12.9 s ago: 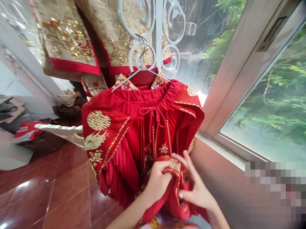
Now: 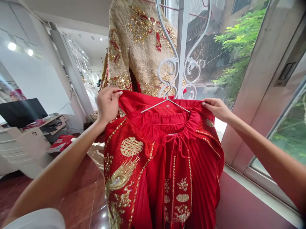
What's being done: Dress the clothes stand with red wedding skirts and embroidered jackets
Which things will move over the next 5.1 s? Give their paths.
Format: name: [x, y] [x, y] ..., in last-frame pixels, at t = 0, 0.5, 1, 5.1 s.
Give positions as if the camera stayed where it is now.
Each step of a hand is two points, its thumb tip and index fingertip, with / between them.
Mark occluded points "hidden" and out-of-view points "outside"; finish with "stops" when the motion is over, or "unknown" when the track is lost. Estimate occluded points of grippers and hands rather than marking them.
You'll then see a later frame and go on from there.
red jacket with gold embroidery: [151, 104] [151, 112] [146, 121] [136, 145]
left hand: [122, 94]/[123, 93] [129, 117]/[132, 122] [134, 141]/[136, 132] [190, 130]/[188, 127]
right hand: [199, 105]/[202, 109] [200, 121]/[198, 120] [209, 109]/[205, 104] [207, 166]/[196, 161]

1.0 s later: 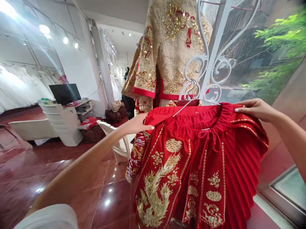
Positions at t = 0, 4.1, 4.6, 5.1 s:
red jacket with gold embroidery: [165, 114] [152, 133] [153, 134] [201, 156]
left hand: [153, 128]/[155, 122] [207, 130]/[205, 127] [205, 130]/[208, 121] [200, 132]/[204, 126]
right hand: [233, 112]/[229, 107] [219, 166]/[208, 159] [244, 164]/[240, 169] [213, 194]/[209, 205]

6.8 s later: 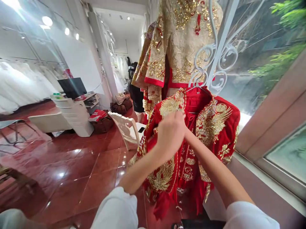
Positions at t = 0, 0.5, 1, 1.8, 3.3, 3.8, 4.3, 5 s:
red jacket with gold embroidery: [196, 130] [183, 130] [173, 119] [183, 128] [183, 127] [185, 123] [187, 129] [187, 129]
left hand: [176, 112]/[178, 117] [150, 129]/[151, 125] unknown

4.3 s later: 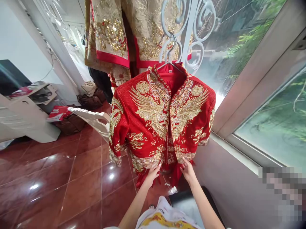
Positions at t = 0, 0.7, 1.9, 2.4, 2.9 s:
left hand: [161, 165]/[160, 166] [168, 167]/[167, 167] stops
right hand: [183, 159]/[185, 159] [173, 166]/[175, 163] [173, 169]/[174, 169] stops

